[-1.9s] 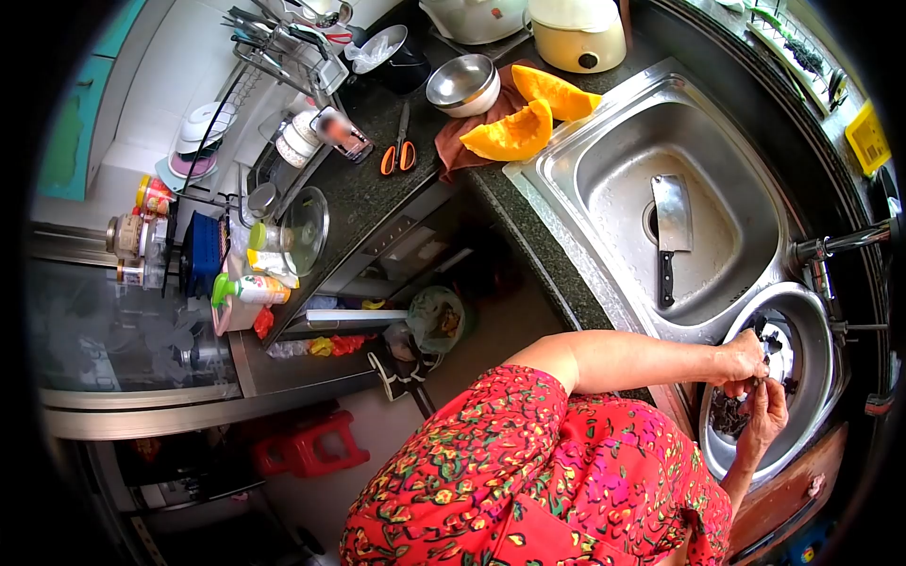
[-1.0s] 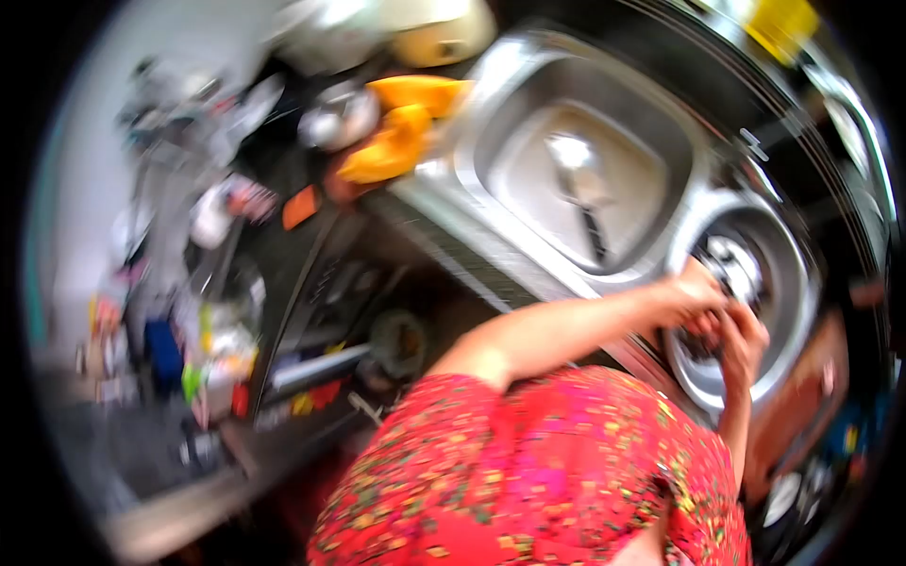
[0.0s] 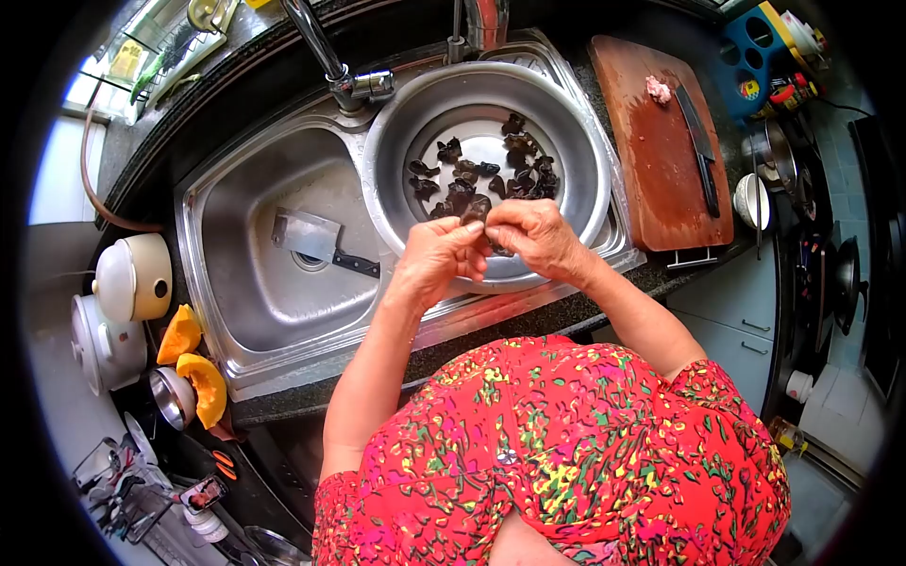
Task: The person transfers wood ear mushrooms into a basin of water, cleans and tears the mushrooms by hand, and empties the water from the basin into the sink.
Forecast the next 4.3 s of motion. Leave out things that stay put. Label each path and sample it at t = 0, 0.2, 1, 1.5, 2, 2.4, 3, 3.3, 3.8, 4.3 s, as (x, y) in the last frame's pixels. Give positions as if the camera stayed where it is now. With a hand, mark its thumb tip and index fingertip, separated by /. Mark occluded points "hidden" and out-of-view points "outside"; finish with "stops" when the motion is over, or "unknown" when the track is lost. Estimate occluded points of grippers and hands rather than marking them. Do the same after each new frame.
handful of dark wood ear mushrooms: (478, 226) (476, 236) (440, 197) (433, 193) (459, 184) (442, 186) (458, 185) (450, 182) (439, 186) (418, 208)
left hand: (476, 221)/(484, 234) (481, 232)/(484, 242) (443, 191)/(451, 193) (436, 190)/(437, 180) (455, 165)/(465, 176) (436, 170)/(451, 177) (453, 191)/(452, 182) (450, 190)/(442, 186) (436, 202)/(441, 194) (414, 192)/(424, 198)
right hand: (495, 231)/(492, 227) (488, 241)/(485, 239) (495, 168)/(490, 168) (500, 155)/(499, 152) (464, 158)/(466, 166) (454, 185)/(451, 184) (458, 187)/(460, 198) (461, 184)/(452, 188) (439, 176)/(439, 182) (441, 211)/(418, 207)

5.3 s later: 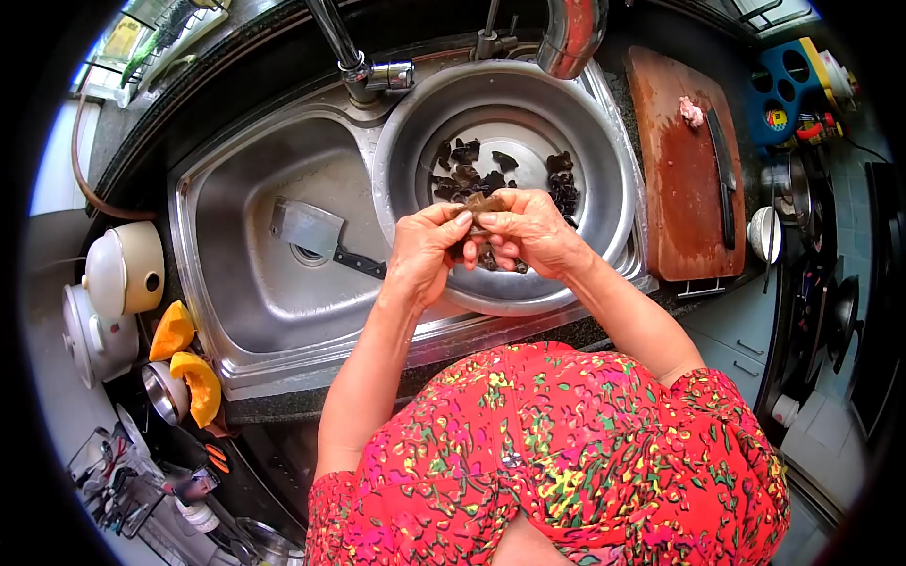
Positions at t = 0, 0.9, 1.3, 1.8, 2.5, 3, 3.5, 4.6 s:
handful of dark wood ear mushrooms: (478, 215) (461, 217) (459, 223) (490, 222) (488, 238) (466, 244) (473, 227) (475, 219)
left hand: (468, 211)/(476, 217) (468, 213)/(464, 212) (470, 208)/(469, 205) (494, 207)/(492, 210) (491, 212)/(496, 222) (479, 217)/(478, 216) (479, 189)/(483, 211) (473, 198)/(487, 210)
right hand: (486, 215)/(480, 223) (508, 165)/(509, 161) (518, 171)/(503, 162) (501, 213)/(499, 214) (497, 234)/(490, 217) (531, 164)/(527, 161) (508, 197)/(503, 191) (487, 211)/(482, 209)

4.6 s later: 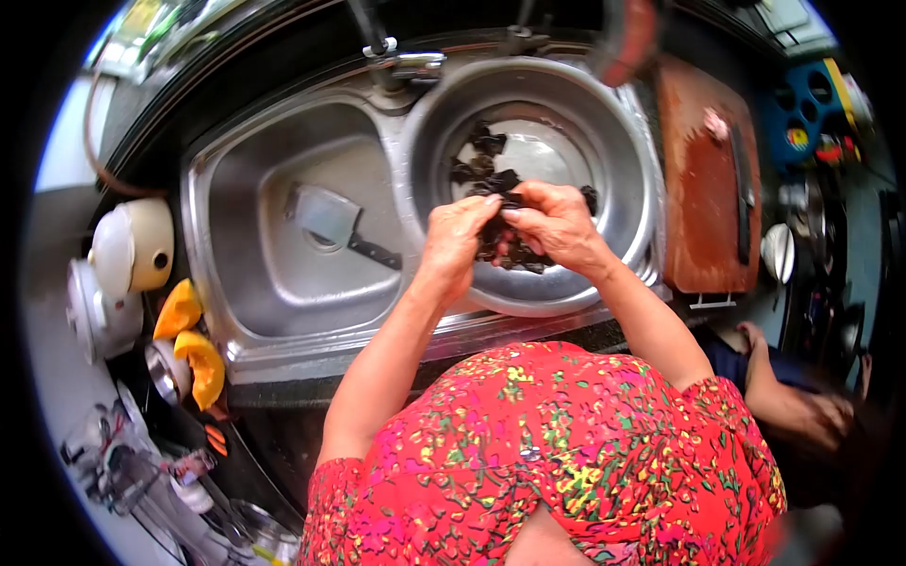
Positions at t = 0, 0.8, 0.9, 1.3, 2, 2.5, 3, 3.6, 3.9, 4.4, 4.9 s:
handful of dark wood ear mushrooms: (497, 219) (471, 225) (469, 228) (475, 226) (484, 229) (490, 223) (479, 229) (486, 236) (478, 223) (485, 204) (469, 230)
left hand: (496, 197)/(509, 211) (482, 243)/(471, 242) (479, 247)/(470, 244) (487, 236)/(479, 244) (479, 218)/(479, 232) (486, 226)/(482, 234) (479, 226)/(474, 227) (480, 223)/(478, 218) (483, 211)/(486, 203) (493, 198)/(495, 193) (480, 188)/(477, 213)
right hand: (509, 212)/(504, 210) (483, 207)/(488, 212) (480, 217)/(486, 220) (489, 218)/(493, 228) (477, 230)/(476, 231) (489, 214)/(488, 222) (486, 230)/(483, 228) (494, 209)/(491, 216) (520, 202)/(512, 184) (507, 160)/(501, 152) (538, 151)/(533, 141)

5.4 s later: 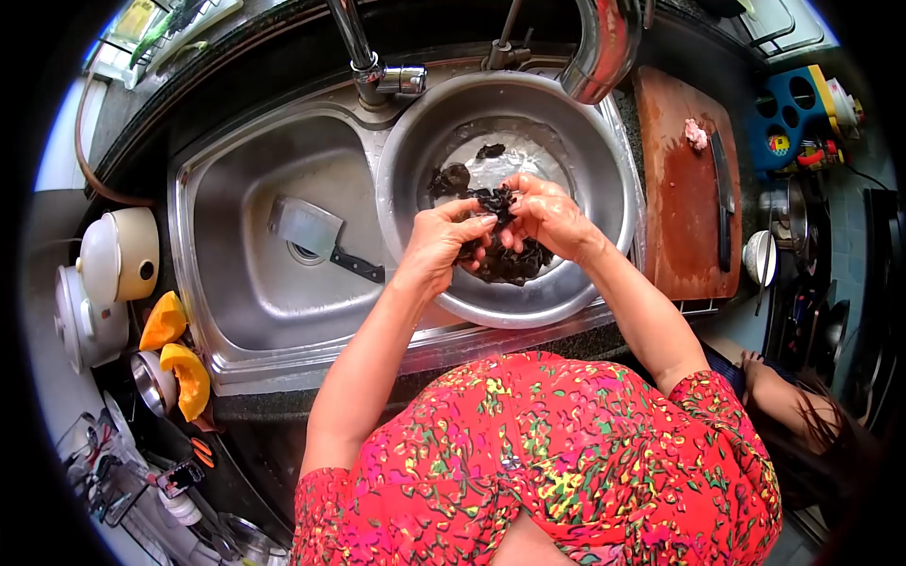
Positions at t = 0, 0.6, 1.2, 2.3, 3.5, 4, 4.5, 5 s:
handful of dark wood ear mushrooms: (478, 233) (487, 231) (496, 243) (457, 227) (466, 247) (479, 237) (461, 258) (459, 253)
left hand: (490, 218)/(487, 210) (495, 231)/(492, 222) (496, 239)/(496, 236) (466, 208)/(467, 201) (472, 219)/(478, 219) (473, 197)/(490, 216) (478, 232)/(477, 231) (468, 225)/(471, 226)
right hand: (516, 206)/(499, 193) (508, 231)/(499, 224) (511, 242)/(507, 243) (562, 222)/(548, 197) (539, 178)/(539, 175) (512, 193)/(497, 201) (509, 168)/(511, 155) (506, 175)/(505, 180)

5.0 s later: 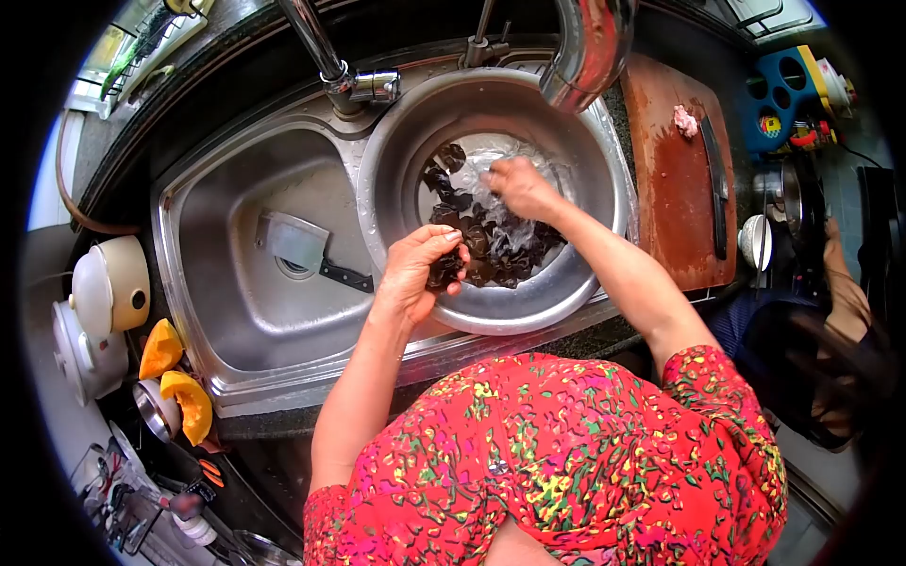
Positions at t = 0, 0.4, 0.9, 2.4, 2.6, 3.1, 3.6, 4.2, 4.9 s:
handful of dark wood ear mushrooms: (446, 265) (459, 260) (471, 255) (454, 267) (458, 268) (458, 262) (451, 254) (449, 266) (460, 261)
brown wood ear mushroom piece: hidden (494, 200) (488, 219) (494, 205) (489, 219) (480, 223) (466, 230) (458, 237) (462, 240)
left hand: (453, 234)/(457, 236) (470, 224)/(476, 222) (476, 228)/(480, 230) (470, 233)/(469, 235) (480, 233)/(479, 233) (469, 234)/(465, 232) (471, 242)/(467, 224) (458, 253)/(452, 242) (457, 258)/(454, 245)
right hand: (491, 175)/(490, 180) (508, 188)/(481, 190) (486, 226)/(483, 234) (491, 202)/(481, 205) (483, 210)/(486, 227) (488, 219)/(489, 235) (477, 230)/(475, 234) (453, 247)/(455, 232) (464, 250)/(471, 256)

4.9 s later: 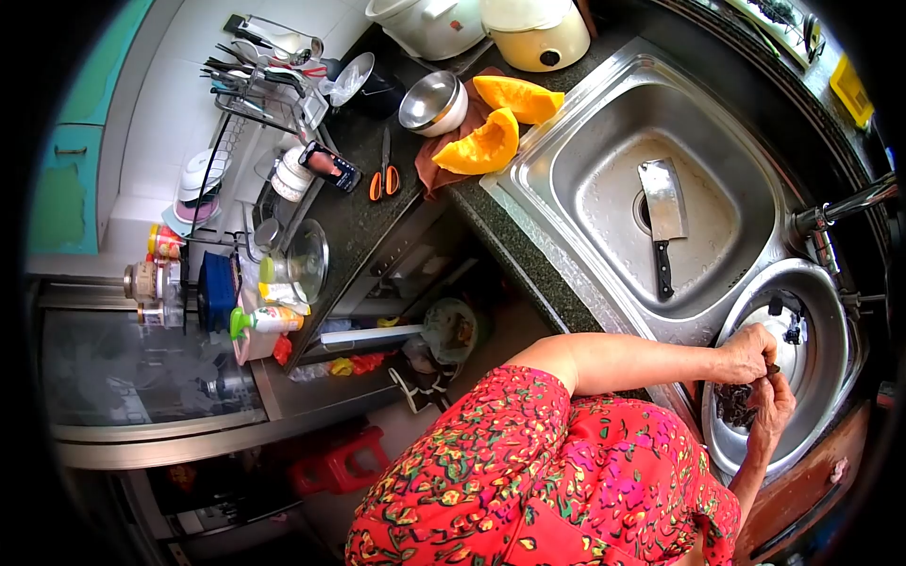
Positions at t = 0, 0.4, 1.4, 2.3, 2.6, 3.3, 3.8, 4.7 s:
left hand: (760, 372)/(765, 365) (762, 377)/(762, 372) (785, 374)/(784, 369) (759, 388)/(758, 376) (756, 396)/(756, 384) (755, 386)/(757, 383) (766, 385)/(773, 377) (770, 396)/(765, 388)
right hand: (767, 374)/(761, 380) (770, 377)/(764, 385) (802, 383)/(799, 380) (769, 364)/(765, 360) (773, 378)/(765, 387) (762, 384)/(761, 385) (798, 384)/(799, 379) (766, 390)/(777, 373)

